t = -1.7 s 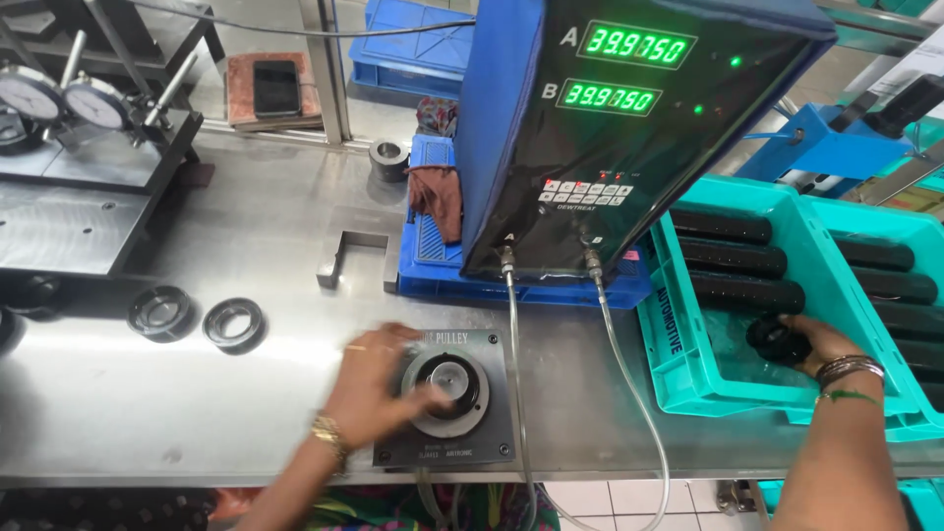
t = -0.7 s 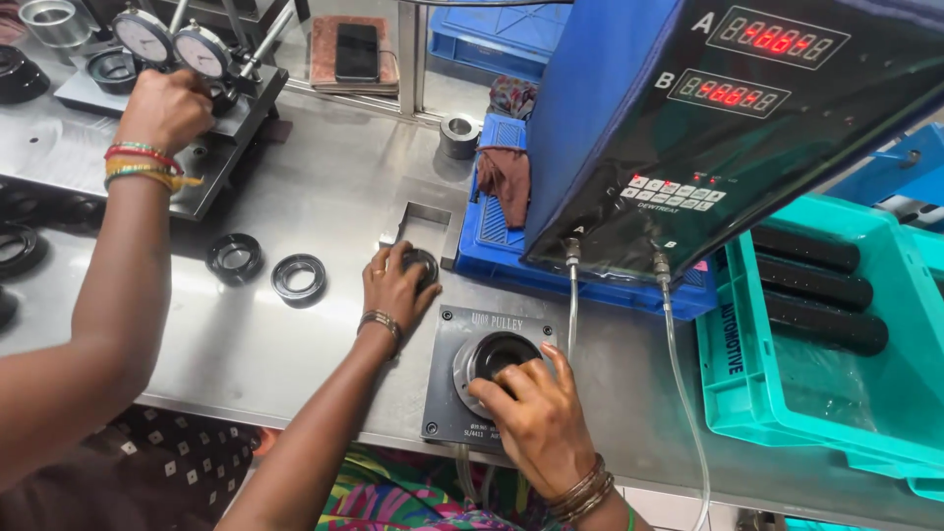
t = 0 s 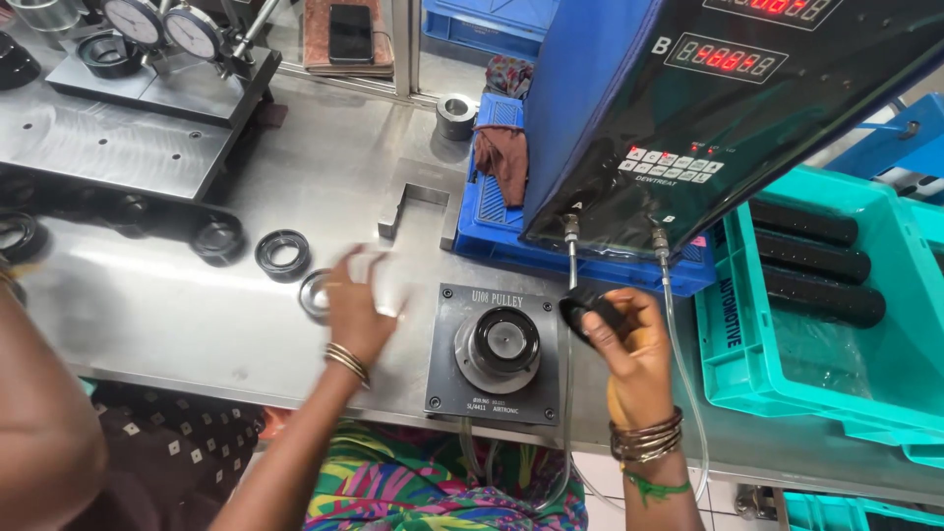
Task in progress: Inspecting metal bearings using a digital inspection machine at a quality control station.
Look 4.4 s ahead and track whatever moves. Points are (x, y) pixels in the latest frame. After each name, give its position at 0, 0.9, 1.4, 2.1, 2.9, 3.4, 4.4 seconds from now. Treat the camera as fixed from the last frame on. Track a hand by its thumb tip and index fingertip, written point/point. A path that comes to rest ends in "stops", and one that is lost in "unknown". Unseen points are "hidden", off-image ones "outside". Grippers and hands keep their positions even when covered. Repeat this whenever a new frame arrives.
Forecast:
black bearing ring: (319, 295) (319, 295) (319, 295) (319, 295) (302, 300) (238, 305) (238, 305)
black bearing ring: (504, 339) (503, 342) (509, 351) (415, 255) (389, 260) (241, 249) (241, 249)
black bearing ring: (593, 317) (637, 333) (626, 340) (488, 343) (495, 341) (505, 352) (414, 223)
black bearing ring: hidden hidden hidden hidden hidden (846, 322) (489, 348)
left hand: (410, 290)/(385, 254) (509, 392)/(510, 312) (524, 393)/(523, 317) (438, 268)/(408, 255) (409, 285)/(382, 276) (528, 394)/(518, 317) (428, 255)/(419, 238)
right hand: (587, 323)/(606, 299) (657, 326)/(671, 315) (645, 335)/(657, 341) (467, 359)/(488, 347) (759, 319)/(758, 315) (911, 301)/(890, 318) (805, 261)/(795, 244)

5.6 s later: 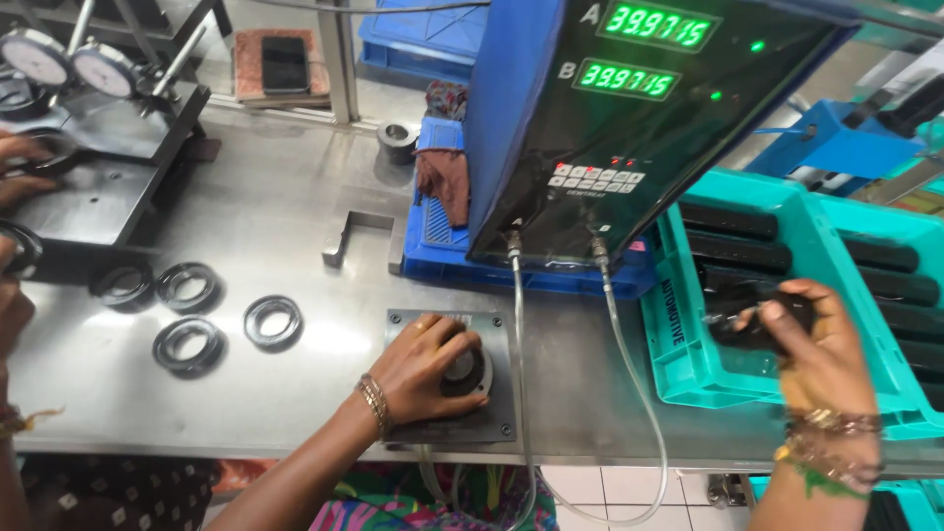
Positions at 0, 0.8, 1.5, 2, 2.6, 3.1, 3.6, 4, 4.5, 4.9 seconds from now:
black bearing ring: (459, 367) (360, 249) (231, 267) stops
black bearing ring: (737, 320) (440, 353) (448, 362) (452, 365) (356, 286) (360, 261) (284, 299) stops
black bearing ring: (764, 320) (457, 340) (548, 345) (557, 348) (452, 370) (452, 368) (459, 369) (463, 371) (371, 286) (366, 246)
black bearing ring: (791, 317) (473, 332) (578, 341) (585, 346) (460, 362) (518, 355) (554, 344) (558, 345) (454, 366) (453, 370)
left hand: (481, 400)/(475, 340) (377, 275)/(374, 258) (459, 370)/(430, 317) (479, 406)/(468, 337) (385, 298)/(359, 286) (382, 283)/(362, 274) (484, 415)/(467, 335) (483, 406)/(472, 343) (394, 302)/(374, 290) (383, 269)/(376, 255)
right hand: (767, 308)/(784, 288) (426, 394)/(418, 361) (555, 338)/(564, 318) (564, 346)/(573, 325) (431, 402)/(417, 380) (500, 364)/(513, 338) (550, 345)/(572, 331) (551, 344)/(572, 337) (435, 394)/(450, 362) (712, 283)/(713, 263)

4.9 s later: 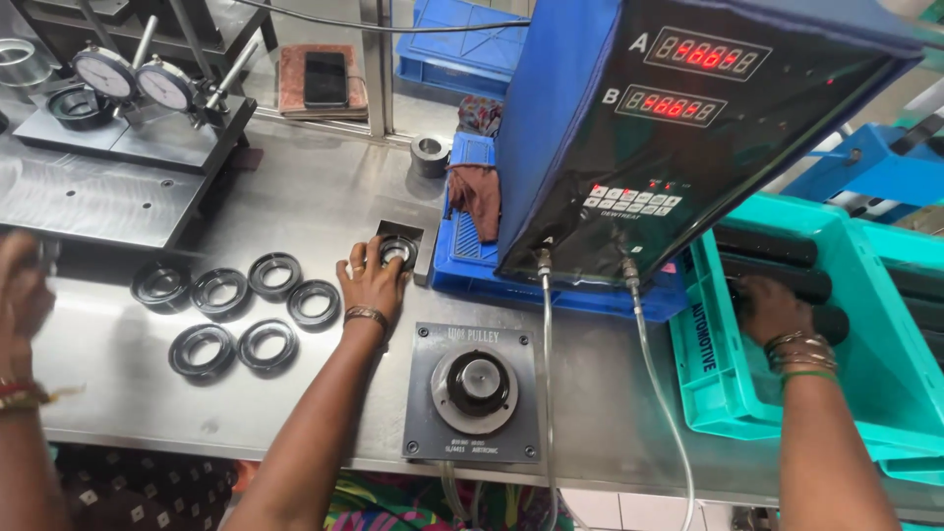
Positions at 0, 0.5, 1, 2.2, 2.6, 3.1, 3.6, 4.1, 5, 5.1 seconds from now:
black bearing ring: (267, 347) (199, 363) (161, 381) stops
black bearing ring: (313, 304) (248, 317) (218, 335) stops
black bearing ring: (394, 254) (306, 294) (227, 273) stops
black bearing ring: (478, 381) (478, 381) (475, 382) (390, 261) (379, 284) (281, 291) stops
black bearing ring: hidden hidden (761, 334) (472, 372) (475, 370) (474, 380) (477, 380) (429, 295) (335, 309) (332, 322)
black bearing ring: hidden hidden hidden (479, 362) (483, 363) (555, 363) (586, 369) (493, 364) (472, 380) (472, 380)
black bearing ring: hidden hidden hidden (492, 353) (495, 353) (584, 356) (610, 363) (513, 367) (569, 361) (574, 357)
left hand: (409, 277)/(402, 263) (326, 316)/(299, 307) (480, 435)/(495, 354) (402, 287)/(400, 267) (398, 306)/(382, 295) (411, 323)/(389, 305) (490, 427)/(503, 361) (462, 315)/(428, 273) (359, 340)/(340, 314) (362, 343)/(343, 310)
right hand: (744, 302)/(746, 281) (734, 326)/(756, 300) (737, 333)/(752, 312) (476, 408)/(434, 390) (476, 408)/(436, 393) (554, 373)/(564, 345) (586, 376)/(601, 350) (485, 391)/(492, 368) (565, 354)/(578, 342) (575, 347)/(586, 342)

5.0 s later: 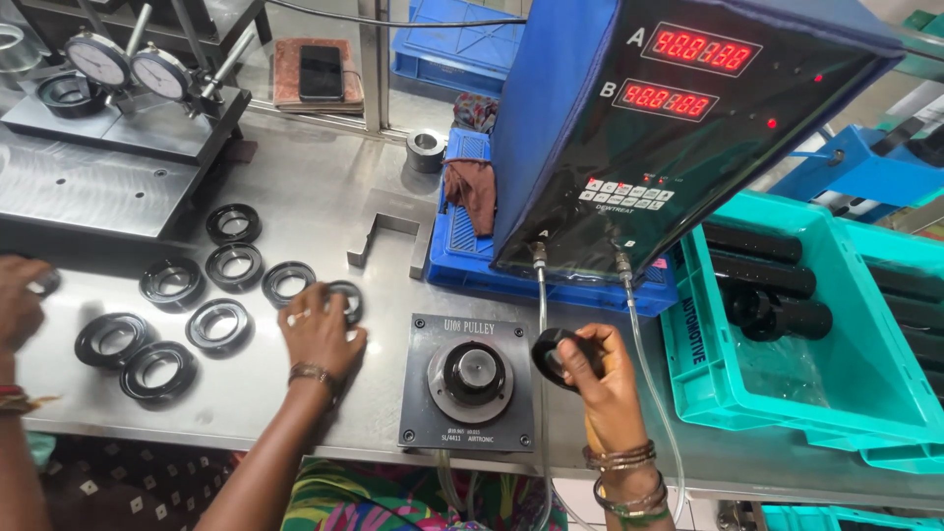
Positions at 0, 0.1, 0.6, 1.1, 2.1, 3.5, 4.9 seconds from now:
black bearing ring: (339, 302) (337, 314) (326, 317) (326, 317) (264, 330) (301, 335) (301, 335)
black bearing ring: (474, 370) (474, 370) (479, 378) (432, 289) (321, 296) (296, 287) (296, 287)
black bearing ring: (566, 358) (572, 354) (587, 361) (480, 375) (447, 373) (377, 278) (391, 259)
black bearing ring: hidden hidden hidden hidden hidden (775, 292) (472, 371)
left hand: (361, 334)/(342, 307) (364, 336)/(346, 303) (488, 428)/(493, 352) (462, 310)/(429, 270) (343, 315)/(311, 310) (407, 289)/(377, 276) (401, 295)/(399, 269)
right hand: (566, 347)/(578, 336) (575, 340)/(585, 336) (588, 353)/(604, 347) (475, 377)/(501, 364) (744, 322)/(806, 319) (784, 291)/(812, 284) (726, 289)/(739, 287)

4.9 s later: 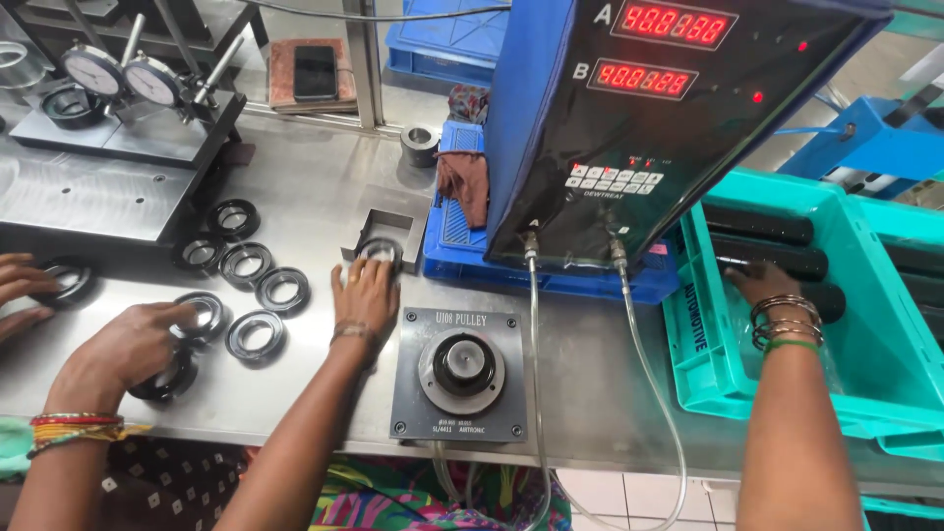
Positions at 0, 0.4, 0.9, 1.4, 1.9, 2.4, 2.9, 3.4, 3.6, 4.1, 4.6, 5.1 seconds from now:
black bearing ring: (379, 252) (313, 306) (313, 306) (313, 306) (313, 306) (288, 321) (256, 336) (222, 351) stops
black bearing ring: (463, 363) (463, 363) (458, 367) (370, 271) (371, 251) (339, 290) (277, 306) stops
black bearing ring: hidden hidden hidden (515, 348) (450, 362) (451, 357) (451, 357) (451, 357) (463, 363) (468, 351) (372, 286) (377, 246)
black bearing ring: hidden hidden hidden hidden hidden hidden hidden (821, 256) (887, 242) (568, 351) (462, 331) (451, 354)
black bearing ring: hidden hidden hidden hidden hidden hidden hidden hidden (879, 262) (589, 343) (466, 322) (468, 340)
black bearing ring: hidden hidden hidden hidden hidden hidden hidden hidden (875, 279) (609, 337) (467, 316) (480, 334)
black bearing ring: hidden hidden hidden hidden hidden hidden hidden hidden (870, 297) (628, 331) (469, 311) (496, 328)
left hand: (392, 288)/(388, 262) (456, 356)/(429, 326) (480, 414)/(471, 340) (396, 285)/(361, 279) (387, 274)/(379, 260) (362, 308)/(332, 295) (297, 323)/(265, 320) (358, 330)/(338, 302) (492, 391)/(453, 322) (492, 381)/(476, 325) (397, 297)/(367, 284) (394, 270)/(379, 256)
right hand: (727, 268)/(741, 265) (705, 273)/(712, 275) (721, 286)/(720, 306) (485, 369)/(517, 353) (419, 379)/(433, 340) (829, 264)/(808, 249) (839, 319)/(794, 308) (871, 256)/(849, 243) (938, 258)/outside (580, 350)/(609, 300) (432, 369)/(418, 321) (455, 360)/(468, 312)

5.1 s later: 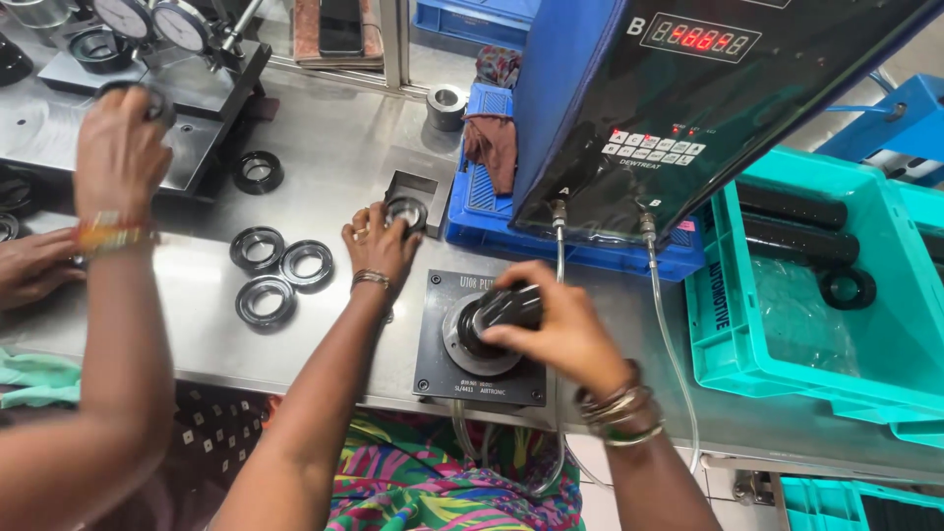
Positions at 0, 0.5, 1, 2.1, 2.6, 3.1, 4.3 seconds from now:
black bearing ring: (307, 264) (307, 264) (307, 264) (307, 264) (201, 271) (174, 275) (174, 275)
black bearing ring: (404, 215) (295, 253) (287, 257) (287, 257) (265, 255) (232, 255) (232, 255)
black bearing ring: (481, 326) (485, 332) (488, 334) (405, 215) (321, 251) (281, 232) (281, 232)
black bearing ring: (499, 313) (626, 334) (596, 337) (485, 329) (486, 334) (489, 334) (347, 267)
black bearing ring: (515, 307) (652, 333) (620, 335) (495, 317) (606, 321) (589, 324) (487, 332)
black bearing ring: (531, 302) (678, 333) (645, 334) (502, 306) (630, 320) (615, 324) (594, 315)
left hand: (419, 241)/(404, 227) (364, 268)/(328, 257) (499, 385)/(506, 312) (419, 239)/(410, 220) (323, 279)/(308, 253) (509, 365)/(497, 307) (372, 298)/(349, 291)
right hand: (489, 332)/(503, 285) (654, 328)/(673, 309) (610, 334)/(628, 313) (475, 354)/(475, 322) (605, 324)/(620, 301) (600, 321)/(606, 301) (598, 305)/(610, 293)

